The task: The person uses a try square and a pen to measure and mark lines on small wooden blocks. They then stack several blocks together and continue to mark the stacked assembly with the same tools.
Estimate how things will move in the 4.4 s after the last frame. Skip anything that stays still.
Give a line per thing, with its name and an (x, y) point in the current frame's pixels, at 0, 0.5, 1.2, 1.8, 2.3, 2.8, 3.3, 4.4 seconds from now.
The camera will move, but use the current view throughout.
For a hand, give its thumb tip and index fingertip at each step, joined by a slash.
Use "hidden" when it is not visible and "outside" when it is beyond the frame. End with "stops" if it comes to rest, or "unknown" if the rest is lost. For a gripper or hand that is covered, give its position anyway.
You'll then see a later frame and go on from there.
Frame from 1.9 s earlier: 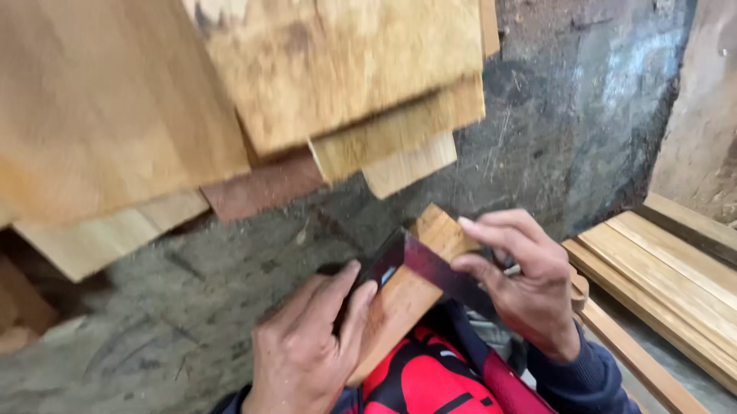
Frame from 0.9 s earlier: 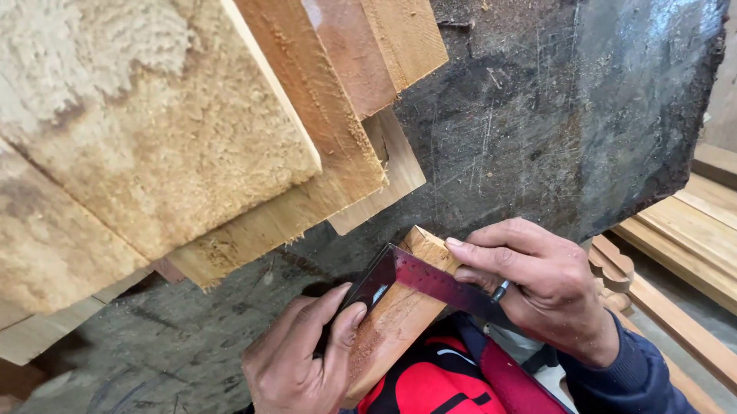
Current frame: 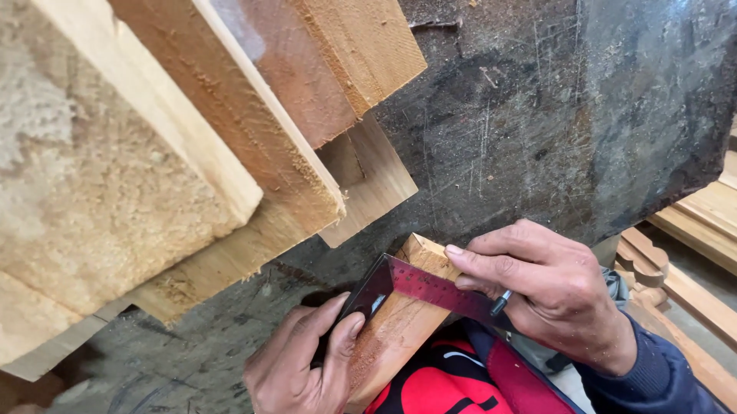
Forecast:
orange-brown wooden block: (394, 322) (400, 325) (407, 329) (409, 329) (456, 410) (412, 361) outside outside
metal try square with black handle: (420, 283) (425, 288) (422, 286) (428, 287) outside outside (383, 301) (435, 339)
pen with black tip: (501, 302) (629, 295) (558, 342) (607, 366) outside outside (489, 395) outside
left hand: (351, 315)/(349, 296) (353, 312)/(347, 299) (360, 312)/(350, 307) (360, 307)/(346, 304) outside (416, 375)/(437, 358) outside outside
right hand: (499, 260)/(451, 254) (630, 241)/(616, 226) (511, 343)/(505, 319) (568, 367)/(547, 338) outside outside (441, 390)/(454, 379) outside/(442, 403)

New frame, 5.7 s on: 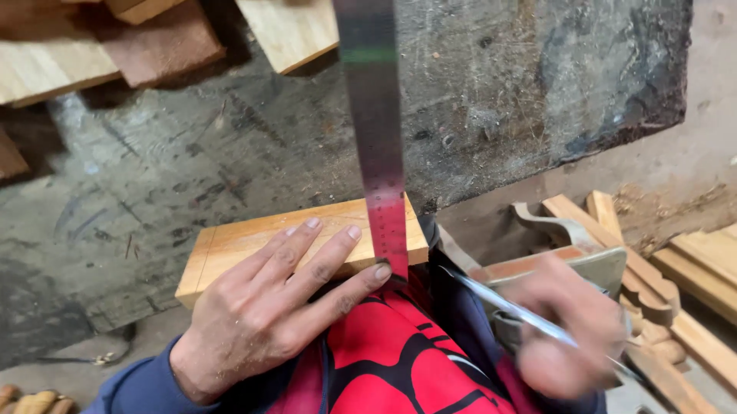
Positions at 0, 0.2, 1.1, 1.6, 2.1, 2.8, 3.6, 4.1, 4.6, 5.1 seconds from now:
orange-brown wooden block: (302, 247) (299, 254) (277, 278) (278, 245) (275, 239) (281, 332) (298, 238) (306, 237) (311, 232) (297, 243)
metal try square with black handle: (383, 184) (387, 186) (388, 159) (668, 234) (610, 273) (367, 312) (382, 258) (386, 252) (388, 250) (381, 260)
pen with black tip: (530, 319) (497, 299) (452, 305) (657, 351) (565, 309) (323, 198) (424, 174) (591, 171) (601, 163) (437, 254)
left hand: (335, 292)/(384, 271) (339, 295)/(383, 274) (333, 313)/(361, 290) (277, 285)/(304, 278) (253, 271)/(245, 192) (248, 282)/(241, 257) (298, 199)/(298, 201) (301, 194)/(301, 198) (305, 196)/(301, 196) (300, 203)/(298, 204)
right hand: (539, 322)/(516, 331) (494, 318)/(491, 292) (406, 283)/(392, 277) (622, 291)/(609, 269) (657, 300)/(634, 274) (273, 207)/(383, 246) (392, 194)/(378, 168) (626, 127)/(539, 128) (573, 132)/(540, 156) (410, 254)/(407, 240)

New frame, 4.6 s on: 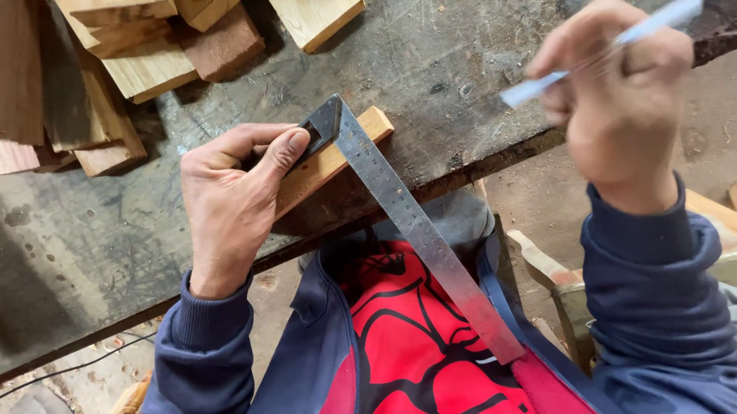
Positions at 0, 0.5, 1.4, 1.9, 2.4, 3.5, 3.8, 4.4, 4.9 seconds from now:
orange-brown wooden block: (313, 170) (305, 175) (302, 175) (315, 207) (308, 207) (321, 193) (321, 193) (311, 201) (303, 208)
metal try square with black handle: (389, 190) (374, 191) (363, 193) (564, 140) (367, 196) (380, 198) (380, 200) (373, 206) (367, 208)
pen with black tip: (599, 55) (393, 150) (434, 191) (589, 256) (430, 251) (569, 254) (568, 254) (442, 186) (389, 206)
left hand: (304, 135)/(303, 138) (295, 136)/(298, 142) (284, 137)/(292, 145) (344, 239)/(286, 162) (285, 154)/(291, 155) (299, 145)/(303, 156) (300, 144)/(302, 158) (291, 152)/(298, 159) (285, 152)/(294, 157)
right hand: (553, 25)/(531, 66) (369, 153)/(365, 140) (393, 172)/(428, 194) (539, 217)/(522, 220) (388, 233)/(379, 236) (600, 212)/(546, 210) (596, 209)/(542, 209) (451, 183)/(436, 170) (369, 192)/(371, 201)

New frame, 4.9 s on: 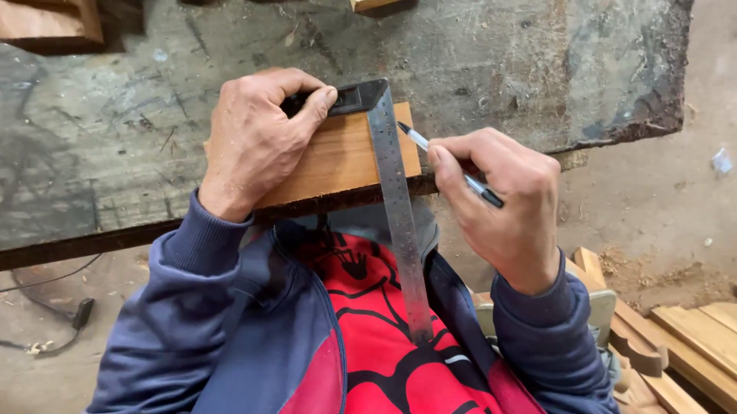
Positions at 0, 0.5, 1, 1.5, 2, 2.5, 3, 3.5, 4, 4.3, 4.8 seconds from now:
orange-brown wooden block: (317, 158) (318, 152) (319, 151) (327, 184) (323, 179) (440, 121) (498, 146) (491, 133) stops
metal try square with black handle: (391, 173) (397, 168) (397, 169) (722, 129) (610, 281) (636, 227) (603, 125) (629, 115) (633, 108) (628, 105) (626, 101)
pen with black tip: (451, 164) (470, 185) (464, 208) (537, 259) (575, 285) (554, 282) (513, 237) (528, 225) (540, 218) stops
left hand: (328, 89)/(329, 99) (330, 89)/(332, 98) (332, 87)/(332, 98) (530, 132)/(519, 149) (323, 131)/(387, 202) (452, 171)/(419, 104) (506, 221)/(537, 104) (503, 200)/(545, 150) (503, 199)/(541, 147) stops
right hand: (438, 146)/(431, 157) (458, 171)/(451, 176) (450, 194)/(448, 205) (620, 307)/(639, 296) (644, 288)/(642, 265) (573, 247)/(581, 253) (516, 195)/(503, 196) (526, 187)/(514, 192) (528, 188)/(515, 189) (522, 188)/(511, 187) (517, 188)/(509, 185)

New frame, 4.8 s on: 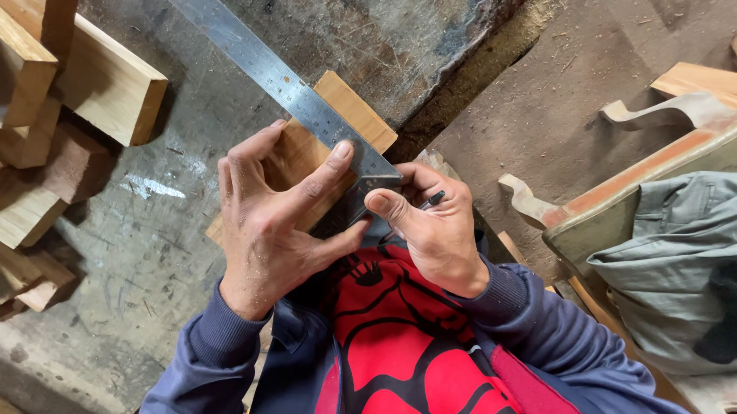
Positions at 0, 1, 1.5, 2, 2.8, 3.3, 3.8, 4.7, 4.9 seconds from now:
orange-brown wooden block: (299, 159) (287, 172) (290, 169) (295, 167) (286, 197) hidden outside outside outside
metal try square with black handle: (302, 103) (265, 75) (271, 74) (274, 79) (363, 30) outside outside stops
pen with black tip: (424, 207) (365, 133) (426, 165) (417, 172) (488, 114) (435, 103) (303, 75) outside outside
left hand: (364, 211)/(345, 149) (364, 209)/(344, 150) (362, 209)/(346, 150) (364, 208)/(345, 150) (335, 272)/(254, 173) outside outside (106, 335)/(83, 331) (123, 335)/(86, 336)
right hand: (370, 197)/(373, 187) (337, 137)/(327, 119) (382, 157)/(374, 149) (382, 171)/(376, 161) (449, 102)/(438, 105) (406, 29)/(445, 19) (263, 238)/(272, 162) outside outside

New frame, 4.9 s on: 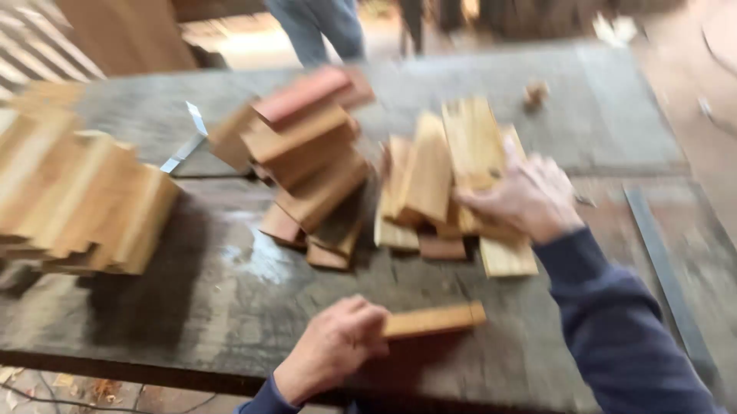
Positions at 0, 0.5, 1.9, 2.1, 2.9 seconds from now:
orange-brown wooden block: (415, 323) (421, 325) (421, 325) (405, 331) (294, 317)
pen with black tip: (582, 199) (589, 204) (581, 372) (574, 386) outside
pale yellow wooden block: (473, 140) (481, 143) (482, 335) (562, 345) (543, 329)
left hand: (387, 348)/(381, 326) (443, 230)/(426, 174) (376, 369)/(393, 282) (384, 355)/(378, 326) (331, 385)/(343, 363)
right hand: (454, 195)/(511, 129) (473, 224)/(501, 151) (528, 368)/(522, 327) (608, 377)/(611, 353) (570, 384)/(526, 382)

